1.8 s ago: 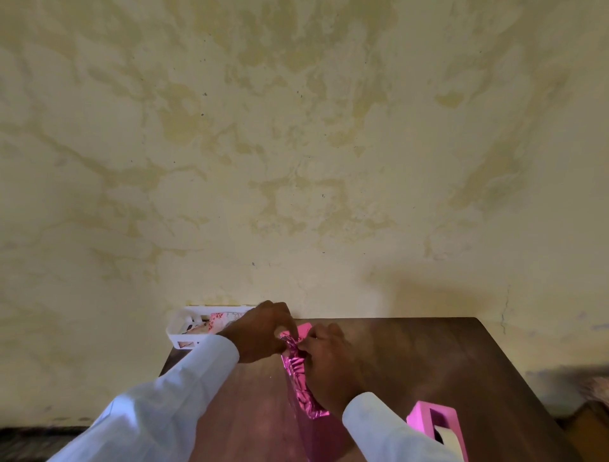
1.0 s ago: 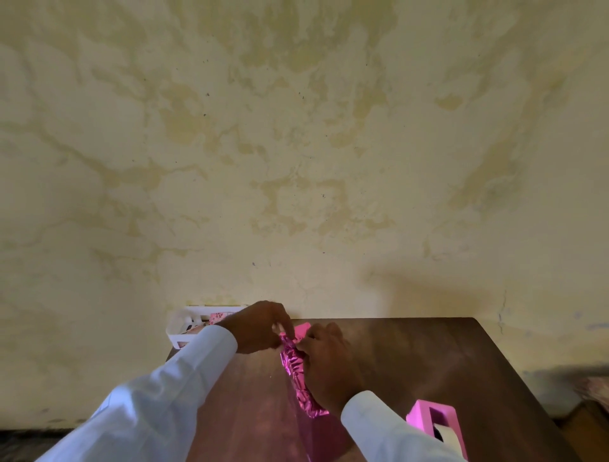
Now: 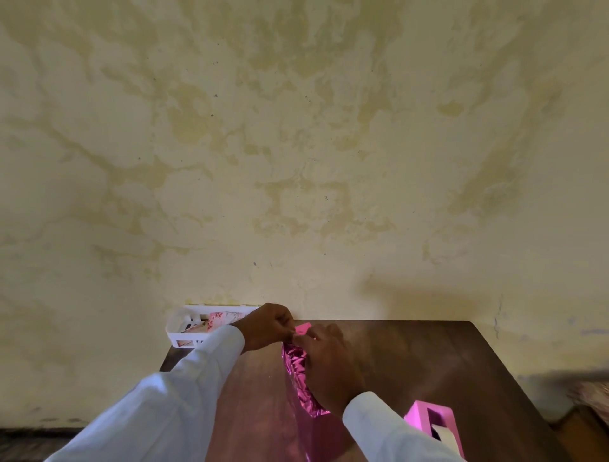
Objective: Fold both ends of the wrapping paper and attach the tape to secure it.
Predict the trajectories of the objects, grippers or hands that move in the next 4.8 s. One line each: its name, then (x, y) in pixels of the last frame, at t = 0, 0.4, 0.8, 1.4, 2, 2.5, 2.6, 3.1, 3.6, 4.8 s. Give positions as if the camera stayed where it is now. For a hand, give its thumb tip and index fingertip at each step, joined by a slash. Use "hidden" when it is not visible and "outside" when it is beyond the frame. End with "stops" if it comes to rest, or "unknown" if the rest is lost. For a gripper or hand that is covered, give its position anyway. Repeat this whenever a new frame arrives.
left hand: (295, 335)/(290, 332) (286, 338)/(287, 334) (279, 348)/(276, 346) (265, 337)/(271, 336) (285, 345)/(292, 334) (292, 340)/(298, 339) (295, 335)/(296, 345) (300, 335)/(298, 339) (305, 337)/(304, 336) (305, 337)/(305, 338)
right hand: (299, 356)/(291, 340) (298, 353)/(292, 351) (303, 353)/(292, 350) (296, 347)/(288, 338) (302, 343)/(289, 342) (316, 347)/(298, 349) (328, 346)/(310, 346) (449, 443)/(461, 455) outside outside

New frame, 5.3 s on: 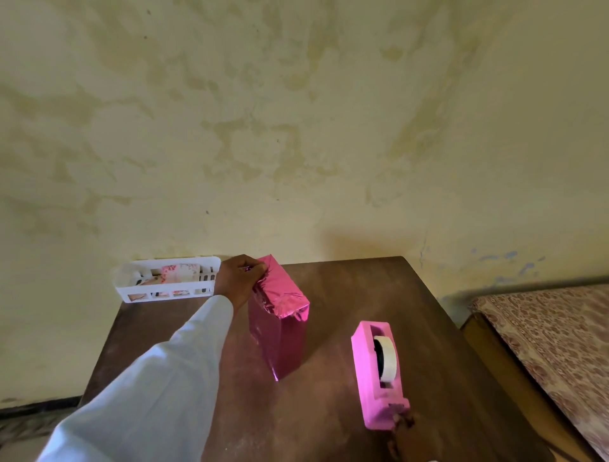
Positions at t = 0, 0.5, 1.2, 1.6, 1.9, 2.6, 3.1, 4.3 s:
left hand: (264, 267)/(263, 268) (267, 268)/(267, 270) (262, 269)/(247, 257) stops

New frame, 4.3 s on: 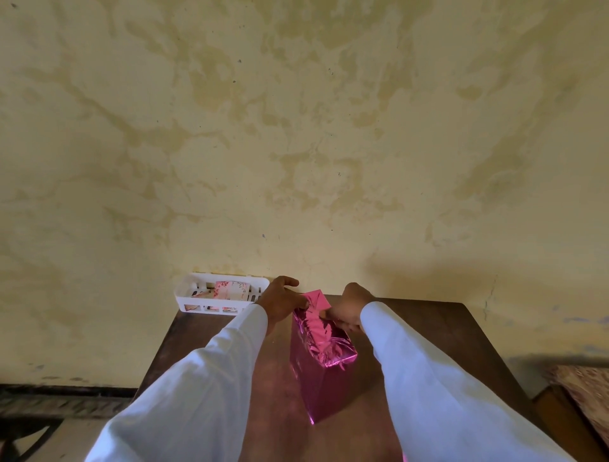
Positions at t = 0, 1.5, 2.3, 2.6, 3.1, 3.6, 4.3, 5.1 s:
book wrapped in pink foil: (323, 354) (316, 336) (310, 337) (313, 353) (304, 368) (303, 372) (310, 388) (310, 389)
left hand: (306, 305)/(298, 286) (263, 311)/(262, 326) (248, 317)/(256, 329) (257, 349)/(257, 343) (261, 381)/(257, 353) (262, 366)/(256, 351) (264, 393)/(258, 362) (247, 377)/(265, 379)
right hand: (322, 315)/(337, 318) (330, 319)/(336, 299) (383, 322)/(363, 336) (365, 337)/(358, 352) (356, 367)/(346, 377) (348, 380)/(347, 372) (362, 397)/(362, 392) (365, 376)/(363, 376)

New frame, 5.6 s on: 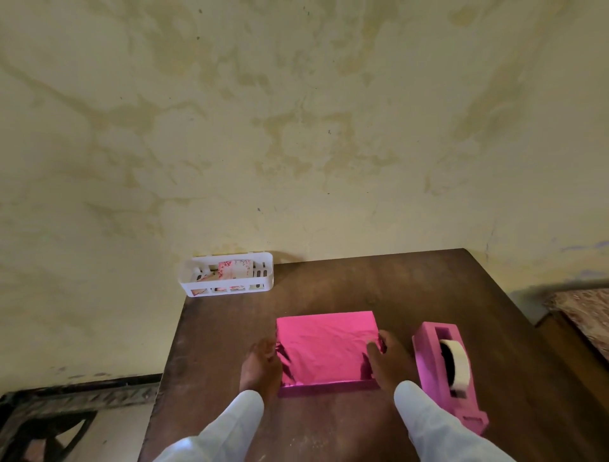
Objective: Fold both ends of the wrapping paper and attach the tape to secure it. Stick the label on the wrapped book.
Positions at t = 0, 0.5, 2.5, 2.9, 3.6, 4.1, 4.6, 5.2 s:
book wrapped in pink foil: (328, 350) (323, 354) (322, 347) (322, 347) (337, 346) (353, 348) (350, 353) (323, 363)
pink tape dispenser: (449, 374) (449, 374) (443, 283) (456, 282) stops
left hand: (267, 358)/(283, 354) (267, 360)/(278, 350) (445, 292)/(451, 295) (379, 298)/(384, 297) (300, 330)/(295, 333) (318, 336)/(304, 324) (295, 329)/(291, 325) (232, 266)/(235, 271)
right hand: (370, 340)/(376, 331) (355, 358)/(377, 331) (456, 293)/(485, 293) (393, 307)/(399, 294) (375, 325)/(380, 330) (396, 334)/(400, 325) (390, 317)/(400, 315) (271, 260)/(270, 264)

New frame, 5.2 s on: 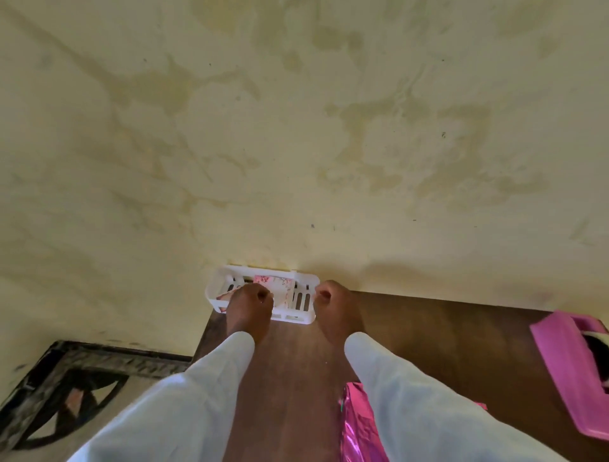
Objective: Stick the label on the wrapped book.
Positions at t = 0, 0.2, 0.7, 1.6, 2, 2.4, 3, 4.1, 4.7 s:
floral sticker label: hidden hidden hidden hidden hidden hidden hidden (242, 269) (296, 397)
left hand: (267, 294)/(270, 300) (275, 287)/(259, 282) (270, 284)/(256, 279) (243, 274)/(247, 268) (257, 278)/(262, 272) (271, 283)/(265, 272) (243, 292)/(246, 279) (230, 269)/(238, 261) (283, 387)/(281, 366)
right hand: (318, 296)/(315, 300) (305, 285)/(297, 285) (289, 290)/(290, 279) (290, 279)/(286, 279) (289, 282)/(282, 279) (280, 280)/(276, 278) (299, 293)/(299, 279) (298, 288)/(297, 275) (309, 412)/(306, 411)

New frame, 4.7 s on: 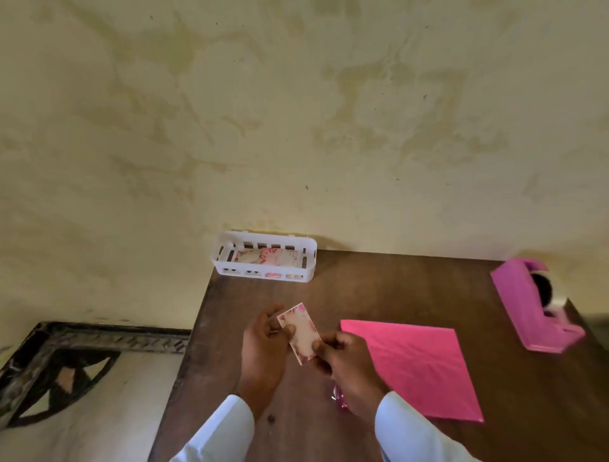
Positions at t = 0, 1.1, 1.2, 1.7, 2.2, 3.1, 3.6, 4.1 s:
floral sticker label: (301, 333) (300, 370) (301, 368) (304, 373) (304, 378) (305, 380) (306, 383) (317, 380)
left hand: (290, 325)/(287, 308) (309, 406)/(315, 392) (306, 399)/(312, 390) (303, 394)/(316, 389) (297, 394)/(314, 394) (284, 377)/(291, 367) (282, 366)/(298, 360) (291, 367)/(306, 363)
right hand: (313, 346)/(310, 345) (301, 394)/(299, 371) (302, 391)/(299, 368) (307, 394)/(302, 370) (304, 402)/(302, 378) (298, 405)/(300, 373) (302, 386)/(302, 351) (319, 357)/(320, 344)

